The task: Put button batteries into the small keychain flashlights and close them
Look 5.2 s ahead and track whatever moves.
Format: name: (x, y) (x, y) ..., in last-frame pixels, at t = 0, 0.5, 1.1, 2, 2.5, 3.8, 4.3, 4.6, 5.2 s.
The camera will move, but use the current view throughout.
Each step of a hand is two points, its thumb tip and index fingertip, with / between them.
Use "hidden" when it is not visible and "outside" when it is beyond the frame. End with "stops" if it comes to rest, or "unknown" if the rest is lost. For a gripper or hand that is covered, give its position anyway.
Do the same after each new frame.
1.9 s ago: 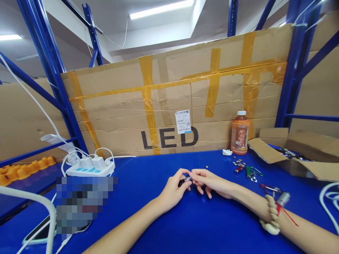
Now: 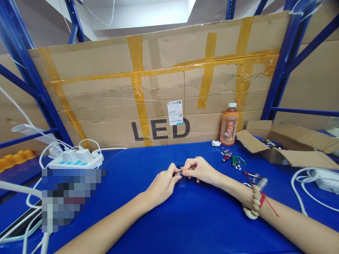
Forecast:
small dark keychain flashlight: (179, 174) (177, 172) (178, 170) (175, 166) (181, 174) (177, 173) (177, 169) (177, 168) (175, 166)
left hand: (179, 175)/(177, 176) (178, 173)/(177, 176) (180, 171)/(185, 170) (178, 166)/(182, 166) (183, 174)/(184, 182) (180, 175)/(180, 177) (178, 170)/(182, 168) (178, 168)/(182, 170) (177, 166)/(177, 166)
right hand: (179, 173)/(182, 174) (177, 169)/(180, 174) (178, 168)/(187, 174) (178, 166)/(177, 164) (184, 176)/(186, 176) (180, 174)/(186, 177) (178, 166)/(183, 172) (177, 167)/(182, 173) (178, 162)/(179, 167)

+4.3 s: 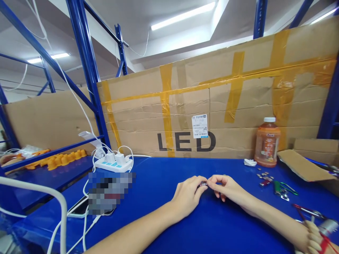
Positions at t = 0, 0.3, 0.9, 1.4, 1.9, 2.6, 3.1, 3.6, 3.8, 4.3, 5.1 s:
left hand: (206, 186)/(209, 185) (205, 184)/(209, 187) (203, 181)/(203, 181) (202, 181)/(204, 183) (204, 183)/(207, 187) (205, 183)/(213, 184) (203, 180)/(206, 182) (204, 182)/(208, 188) (205, 186)/(205, 191) stops
right hand: (205, 182)/(210, 189) (204, 182)/(210, 190) (205, 177)/(205, 182) (205, 177)/(203, 180) (206, 180)/(204, 182) (206, 182)/(213, 191) (205, 181)/(204, 177) (208, 184)/(204, 182) (209, 187)/(208, 188) (208, 189)/(211, 193) (206, 186)/(210, 189)

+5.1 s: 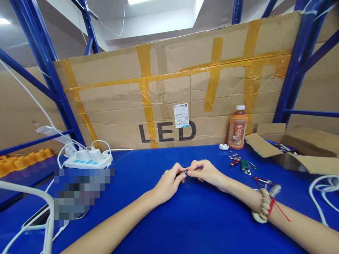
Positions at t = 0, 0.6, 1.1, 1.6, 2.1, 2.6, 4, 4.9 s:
right hand: (185, 172)/(189, 175) (186, 169)/(185, 169) stops

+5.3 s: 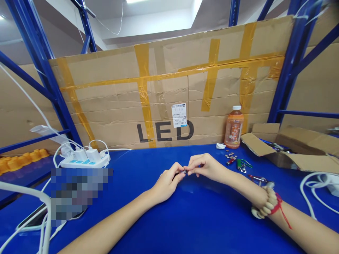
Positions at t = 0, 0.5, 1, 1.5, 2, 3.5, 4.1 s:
left hand: (184, 173)/(184, 175) (185, 173)/(184, 176) (183, 171)/(184, 173) (184, 172)/(184, 175) (185, 173)/(185, 176) (182, 170)/(184, 168) (183, 169)/(186, 175)
right hand: (187, 173)/(186, 175) (188, 170)/(188, 178) (190, 168)/(187, 175) (188, 169)/(187, 175) (188, 170)/(188, 176) (186, 170)/(183, 173) (186, 165)/(179, 163)

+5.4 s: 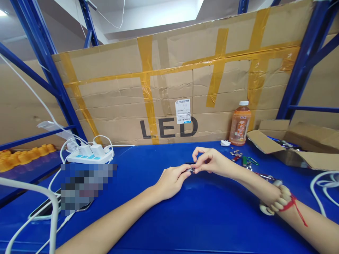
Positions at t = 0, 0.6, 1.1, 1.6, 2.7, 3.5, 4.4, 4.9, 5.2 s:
small dark keychain flashlight: (191, 170) (189, 170) (188, 169) (189, 168) (187, 166) stops
left hand: (190, 171)/(196, 171) (188, 172)/(193, 172) (187, 170)/(191, 171) (189, 170)/(195, 168) (187, 169)/(196, 164) (186, 165)/(191, 162) (186, 166)/(189, 166) (186, 168)/(190, 169) (186, 167)/(190, 169)
right hand: (193, 172)/(194, 172) (190, 171)/(192, 173) (189, 172)/(193, 172) (190, 170)/(193, 170) (187, 166)/(194, 172) (185, 164)/(186, 161) (185, 160)/(184, 158) (186, 161)/(184, 163) (186, 161)/(183, 164)

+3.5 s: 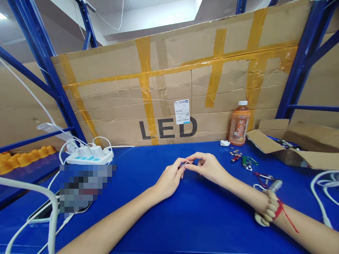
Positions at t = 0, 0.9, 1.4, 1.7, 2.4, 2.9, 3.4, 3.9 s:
left hand: (185, 165)/(190, 163) (185, 167)/(189, 167) (185, 168)/(189, 170) (185, 168)/(189, 170) (184, 165)/(189, 167) (185, 166)/(190, 166) (187, 170)/(189, 171) (185, 167)/(187, 168)
right hand: (184, 165)/(185, 162) (184, 161)/(183, 159) (185, 162)/(183, 164) (185, 162)/(183, 165) (191, 164)/(183, 163) (189, 166)/(187, 168) (192, 167)/(192, 173) (188, 169)/(188, 171)

